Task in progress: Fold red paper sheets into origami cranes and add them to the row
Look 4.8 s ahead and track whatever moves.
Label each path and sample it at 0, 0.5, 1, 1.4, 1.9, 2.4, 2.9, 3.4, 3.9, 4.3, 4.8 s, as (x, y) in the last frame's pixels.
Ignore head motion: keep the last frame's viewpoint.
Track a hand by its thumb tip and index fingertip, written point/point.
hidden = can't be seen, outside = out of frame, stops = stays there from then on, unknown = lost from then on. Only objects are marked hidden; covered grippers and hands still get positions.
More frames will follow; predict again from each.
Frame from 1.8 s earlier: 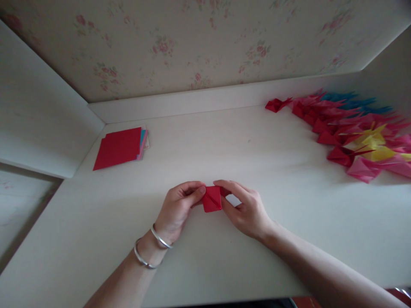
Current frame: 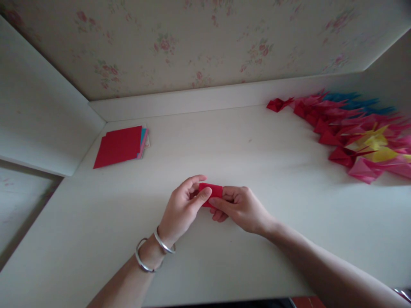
folded red origami piece: (211, 193) (204, 194) (209, 189) (208, 193) (211, 191) (217, 186) (217, 188) (217, 192) (217, 193) (216, 192) (220, 191)
left hand: (209, 187)/(208, 179) (200, 180)/(202, 182) (205, 184)/(201, 170) (207, 183)/(201, 177) (208, 186)/(201, 175) (212, 200)/(215, 184) (211, 200)/(215, 185) (209, 198)/(215, 186) (208, 197)/(214, 191) (204, 191)/(210, 189) (209, 195)/(215, 190)
right hand: (208, 198)/(208, 207) (207, 201)/(213, 221) (211, 195)/(215, 217) (219, 191)/(212, 186) (223, 194)/(214, 192) (227, 187)/(221, 177) (228, 192)/(220, 181) (227, 195)/(220, 187) (225, 198)/(222, 195) (223, 197)/(218, 192) (228, 188)/(225, 189)

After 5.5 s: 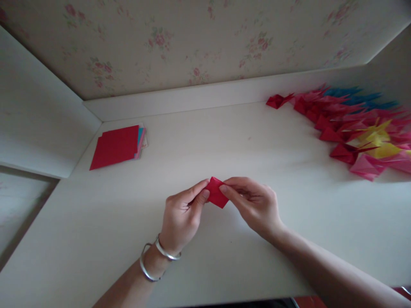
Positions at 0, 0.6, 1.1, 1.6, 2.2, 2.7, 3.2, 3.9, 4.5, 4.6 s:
folded red origami piece: (217, 192) (214, 196) (212, 193) (210, 198) (218, 196) (213, 196) (211, 194) (215, 194) (217, 199) (217, 199)
left hand: (208, 194)/(211, 181) (207, 191)/(210, 184) (204, 186)/(203, 176) (205, 186)/(206, 181) (211, 190)/(206, 209) (207, 186)/(200, 208) (201, 183)/(204, 208) (209, 192)/(216, 200) (207, 196)/(215, 191) (207, 198)/(214, 193)
right hand: (223, 188)/(222, 188) (220, 191)/(218, 193) (219, 187)/(215, 196) (216, 194)/(212, 198) (215, 190)/(215, 196) (217, 190)/(211, 180) (222, 197)/(214, 195) (222, 193)/(212, 186) (227, 191)/(220, 188) (228, 191)/(221, 189)

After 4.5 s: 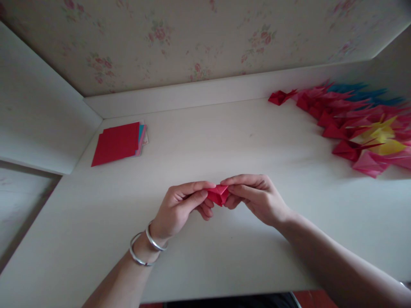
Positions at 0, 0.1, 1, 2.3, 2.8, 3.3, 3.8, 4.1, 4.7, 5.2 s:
folded red origami piece: (218, 194) (218, 194) (217, 194) (218, 196) (217, 192) (218, 189) (218, 188) (216, 180) (214, 190) (213, 185)
left hand: (208, 192)/(216, 187) (208, 194)/(215, 189) (212, 191)/(215, 183) (212, 192)/(214, 199) (210, 189)/(212, 195) (213, 193)/(214, 195) (211, 193)/(213, 193) (211, 191)/(214, 188) (213, 190)/(210, 185) (211, 186)/(208, 185)
right hand: (228, 186)/(221, 184) (229, 187)/(222, 185) (225, 188)/(220, 187) (220, 185)/(216, 198) (216, 193)/(214, 192) (213, 200)/(213, 188) (212, 197)/(215, 187) (219, 182)/(218, 179) (218, 189)/(214, 181) (217, 189)/(218, 202)

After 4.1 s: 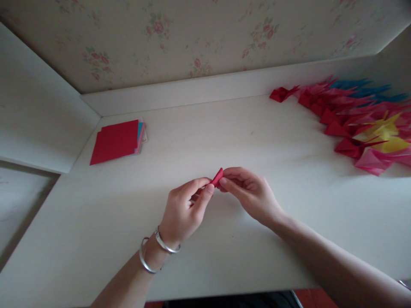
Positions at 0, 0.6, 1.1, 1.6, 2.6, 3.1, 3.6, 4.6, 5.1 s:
folded red origami piece: (216, 179) (215, 188) (214, 184) (214, 186) (213, 184) (217, 187) (217, 181) (216, 189) (217, 189)
left hand: (212, 189)/(214, 186) (213, 189)/(211, 183) (212, 185)/(208, 184) (211, 185)/(215, 188) (205, 184)/(206, 177) (211, 190)/(215, 183) (202, 180)/(204, 178) (210, 187)/(214, 187) (211, 189)/(212, 187)
right hand: (220, 180)/(218, 178) (219, 187)/(215, 179) (218, 188)/(219, 201) (217, 191)/(217, 202) (223, 183)/(220, 177) (219, 186)/(215, 184) (222, 177)/(216, 181) (219, 185)/(212, 183) (223, 184)/(215, 182)

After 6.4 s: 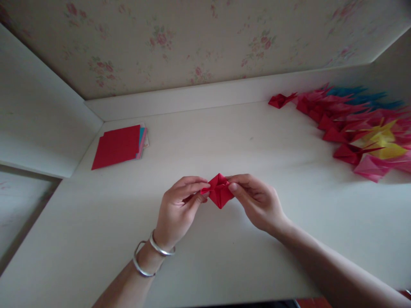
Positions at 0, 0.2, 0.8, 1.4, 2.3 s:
folded red origami piece: (220, 190) (218, 187) (216, 182) (218, 175) (217, 178)
left hand: (207, 191)/(212, 188) (203, 186)/(205, 185) (203, 185)/(204, 185) (199, 181)/(200, 181) (193, 180)/(195, 175)
right hand: (231, 185)/(225, 186) (230, 184)/(224, 185) (235, 176)/(228, 174) (246, 169)/(239, 171) (242, 172)/(237, 175)

